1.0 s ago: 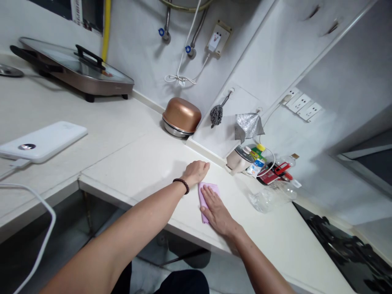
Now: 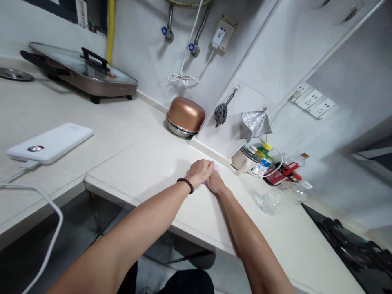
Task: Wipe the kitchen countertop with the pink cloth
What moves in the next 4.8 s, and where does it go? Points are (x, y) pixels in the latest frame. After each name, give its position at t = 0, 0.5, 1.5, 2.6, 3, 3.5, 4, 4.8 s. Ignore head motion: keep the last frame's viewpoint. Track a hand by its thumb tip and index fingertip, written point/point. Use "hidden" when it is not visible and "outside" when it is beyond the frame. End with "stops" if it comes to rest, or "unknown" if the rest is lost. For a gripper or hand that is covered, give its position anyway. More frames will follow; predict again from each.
pink cloth: (212, 175) (218, 180) (229, 190) (246, 187) (247, 192) (259, 234) (244, 196) (232, 182)
left hand: (213, 162)/(211, 170) (214, 164)/(211, 174) (213, 164)/(210, 174) (218, 170)/(213, 180) (215, 167)/(211, 178) (217, 170)/(212, 180) (218, 172)/(213, 181) (216, 169)/(212, 178)

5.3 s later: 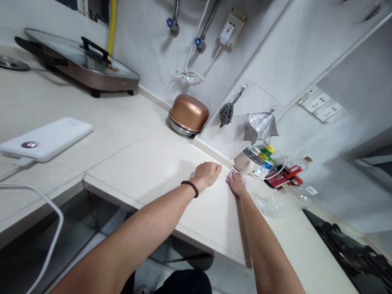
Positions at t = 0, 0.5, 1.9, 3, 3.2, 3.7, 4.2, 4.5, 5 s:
pink cloth: (235, 179) (212, 181) (237, 220) (283, 258) (283, 258) (283, 258) (283, 258) (279, 245) (270, 210)
clear plastic bottle: (284, 201) (284, 201) (284, 201) (255, 179) (239, 184) (293, 211) (323, 239) stops
left hand: (221, 166)/(217, 174) (216, 163)/(213, 171) (216, 165)/(211, 176) (195, 141)/(201, 152) (195, 141)/(200, 152) (198, 144)/(202, 155) (199, 146)/(203, 156) (203, 148)/(206, 159) (212, 152)/(213, 164)
right hand: (225, 177)/(226, 171) (196, 181)/(197, 170) (215, 225)/(216, 201) (252, 190)/(264, 180) (242, 192)/(247, 179) (290, 205)/(306, 209) (323, 252)/(330, 259) (270, 236)/(269, 228) (255, 200)/(251, 198)

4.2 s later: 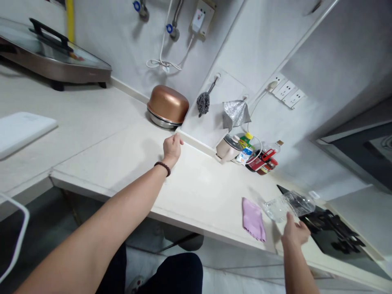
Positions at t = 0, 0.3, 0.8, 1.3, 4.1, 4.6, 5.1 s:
pink cloth: (253, 219) (246, 212) (242, 187) hidden (237, 208) (145, 165) (142, 199)
left hand: (177, 135)/(182, 145) (180, 137)/(185, 148) (189, 140)/(191, 152) (191, 142)/(191, 153) (203, 152)/(201, 163) (198, 199)/(195, 210) (181, 154)/(182, 169)
right hand: (288, 217)/(294, 222) (247, 211)/(246, 205) (235, 183)/(232, 182) (177, 154)/(176, 150) (236, 207)/(236, 195) (136, 165)/(141, 155) (137, 190)/(137, 173)

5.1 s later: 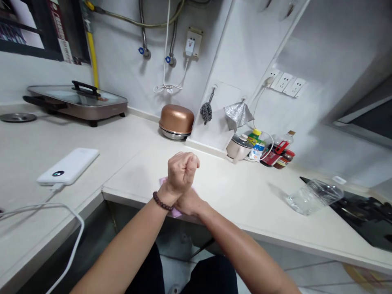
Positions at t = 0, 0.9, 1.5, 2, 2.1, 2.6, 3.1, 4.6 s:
pink cloth: (171, 199) (245, 208) (213, 162) (208, 183) (209, 195) (202, 171) hidden (228, 170)
left hand: (194, 158)/(197, 170) (194, 152)/(191, 162) (195, 152)/(192, 162) (191, 150)/(189, 160) (191, 151)/(190, 161) (193, 151)/(191, 161) (188, 147)/(187, 157) (190, 151)/(186, 162)
right hand: (164, 195)/(161, 182) (240, 211)/(237, 194) (207, 161)/(208, 156) (203, 186)/(201, 173) (204, 200)/(199, 183) (195, 172)/(192, 162) unknown

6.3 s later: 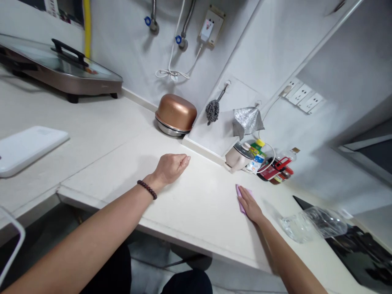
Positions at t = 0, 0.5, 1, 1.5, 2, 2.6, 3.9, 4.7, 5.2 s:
pink cloth: (244, 198) (265, 234) (257, 192) (258, 198) (266, 234) (202, 193) (125, 151) (128, 163) (133, 162)
clear plastic bottle: (313, 224) (313, 224) (313, 224) (313, 224) (313, 224) (313, 224) (313, 224) (328, 244) (258, 200)
left hand: (189, 159)/(181, 170) (191, 161)/(183, 172) (192, 163)/(183, 173) (190, 160)/(181, 171) (189, 158)/(183, 170) (187, 157)/(183, 169) (133, 151)/(122, 145) (134, 166)/(125, 159) (137, 164)/(127, 151)
right hand: (239, 197)/(238, 187) (260, 236)/(258, 217) (252, 190)/(251, 185) (255, 196)/(254, 189) (260, 234)/(259, 218) (192, 191)/(195, 179) (203, 166)/(198, 163) (303, 217)/(327, 224) unknown

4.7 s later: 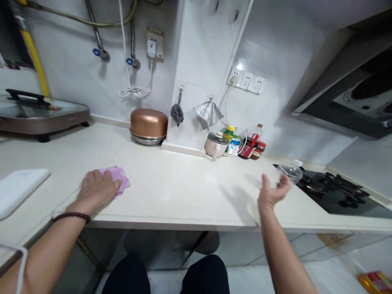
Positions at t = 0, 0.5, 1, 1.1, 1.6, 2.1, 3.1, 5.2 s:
pink cloth: (113, 180) (117, 177) (117, 177) (117, 177) (118, 176) (120, 176) (102, 146) (53, 153)
clear plastic bottle: (281, 186) (228, 173) (190, 163) (171, 160) (160, 156) (173, 156) (204, 158) (204, 158)
left hand: (118, 181)/(109, 177) (121, 177)/(109, 170) (121, 177)/(108, 169) (122, 177)/(108, 169) (122, 177)/(109, 168) (127, 176)/(114, 168) (109, 146)/(94, 143) (92, 141)/(70, 140)

